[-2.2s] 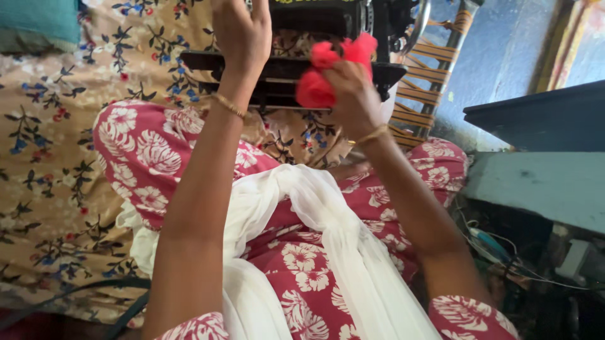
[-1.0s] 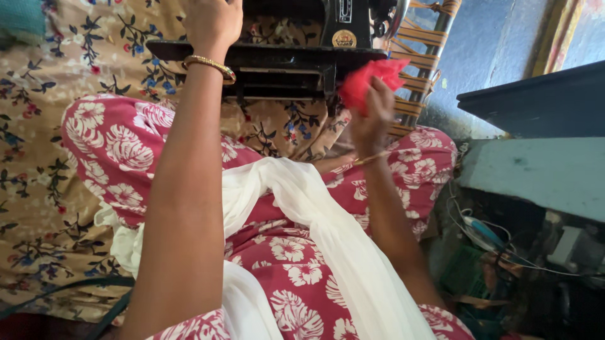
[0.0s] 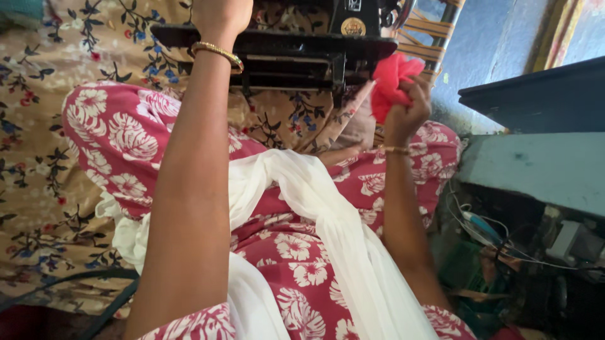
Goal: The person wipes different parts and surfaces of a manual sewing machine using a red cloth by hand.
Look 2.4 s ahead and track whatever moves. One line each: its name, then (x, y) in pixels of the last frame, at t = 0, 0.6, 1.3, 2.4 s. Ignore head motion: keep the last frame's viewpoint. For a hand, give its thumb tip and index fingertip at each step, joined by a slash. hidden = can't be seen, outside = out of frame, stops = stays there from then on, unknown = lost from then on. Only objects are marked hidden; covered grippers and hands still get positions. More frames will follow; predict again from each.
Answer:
red cloth: (392, 83) (331, 101) (334, 91) (341, 80)
right hand: (399, 93)/(398, 80) (331, 83)/(333, 74) (340, 92)/(344, 86) (325, 96)/(335, 96)

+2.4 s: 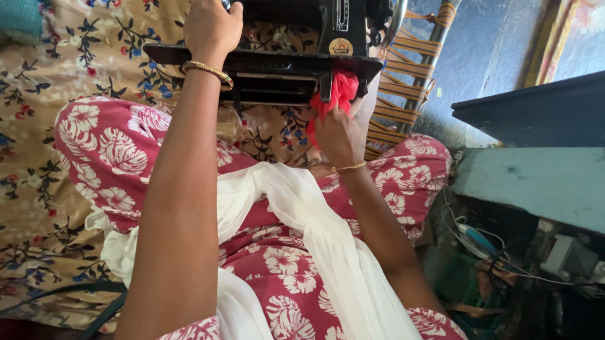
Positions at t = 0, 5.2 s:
red cloth: (334, 99) (331, 115)
right hand: (317, 114)/(328, 114) (329, 126)/(337, 107)

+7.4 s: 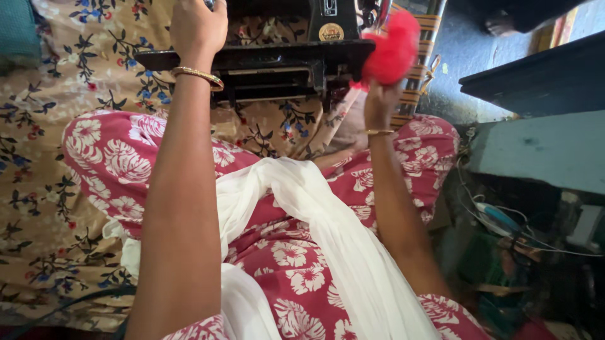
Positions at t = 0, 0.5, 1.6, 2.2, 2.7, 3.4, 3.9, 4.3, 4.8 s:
red cloth: (389, 51) (361, 70) (335, 14) hidden hidden (172, 40) (154, 89) (187, 101) (230, 120)
left hand: outside outside/(201, 9) outside/(207, 6) outside outside (94, 18)/(104, 21) (73, 65)/(103, 56) (84, 62)/(115, 56) (91, 64)/(117, 63)
right hand: (373, 74)/(387, 55) (365, 77)/(364, 73) (337, 26)/(345, 18) unknown

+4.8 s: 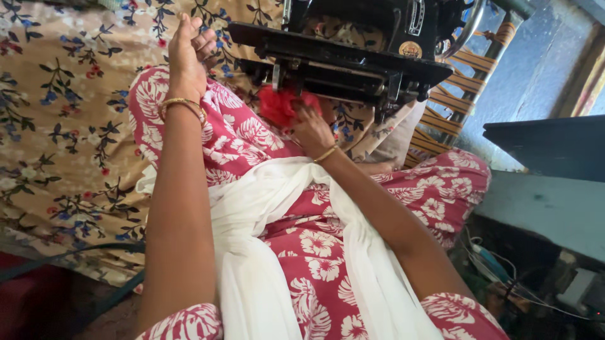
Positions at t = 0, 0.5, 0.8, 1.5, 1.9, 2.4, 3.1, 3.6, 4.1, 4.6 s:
red cloth: (285, 105) (323, 98) (284, 74) (272, 84) (270, 81) (264, 78) (314, 112) (300, 91) (321, 53) (425, 67)
left hand: (181, 17)/(200, 22) (184, 13)/(205, 17) (248, 79)/(236, 64) (267, 72)/(271, 79) (276, 80)/(272, 88) (282, 94)/(274, 96) (282, 99)/(283, 88) (243, 77)/(238, 63) (245, 78)/(231, 61) outside
right hand: (294, 130)/(298, 126) (344, 123)/(334, 108) (286, 123)/(279, 83) (361, 62)/(381, 33) (349, 67)/(372, 36) (353, 67)/(376, 36) (322, 119)/(326, 97) (310, 107)/(302, 94) (321, 70)/(311, 50) (424, 85)/(424, 64)

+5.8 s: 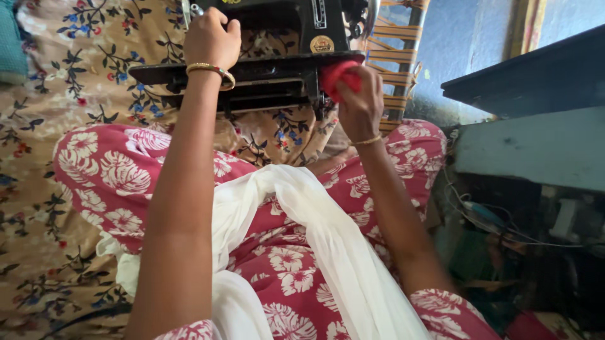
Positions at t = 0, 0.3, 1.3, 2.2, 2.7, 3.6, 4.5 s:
red cloth: (340, 79) (378, 77) (330, 101) (335, 108) (328, 109) (333, 112) (373, 97)
left hand: (232, 19)/(222, 22) (231, 21)/(221, 28) (237, 23)/(225, 32) stops
right hand: (345, 88)/(340, 80) (378, 87)/(382, 74) (339, 108)/(332, 95) (342, 105)/(348, 107) (333, 116)/(328, 100) (340, 105)/(336, 96) (369, 94)/(372, 85)

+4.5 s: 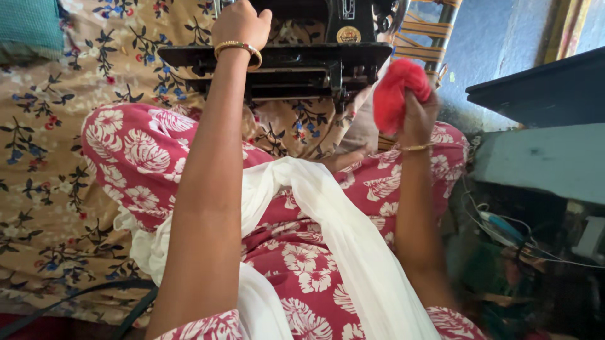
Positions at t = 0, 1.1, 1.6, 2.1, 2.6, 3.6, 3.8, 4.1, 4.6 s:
red cloth: (397, 93) (380, 72) (357, 106) (394, 85) (396, 84) (339, 103) (340, 101) (359, 107) (350, 92)
right hand: (393, 90)/(397, 81) (380, 89)/(381, 71) (372, 97)/(369, 86) (402, 88)/(411, 71) (403, 93)/(399, 81) (346, 105)/(345, 88) (345, 104)/(344, 85) (367, 101)/(375, 85) (344, 96)/(354, 84)

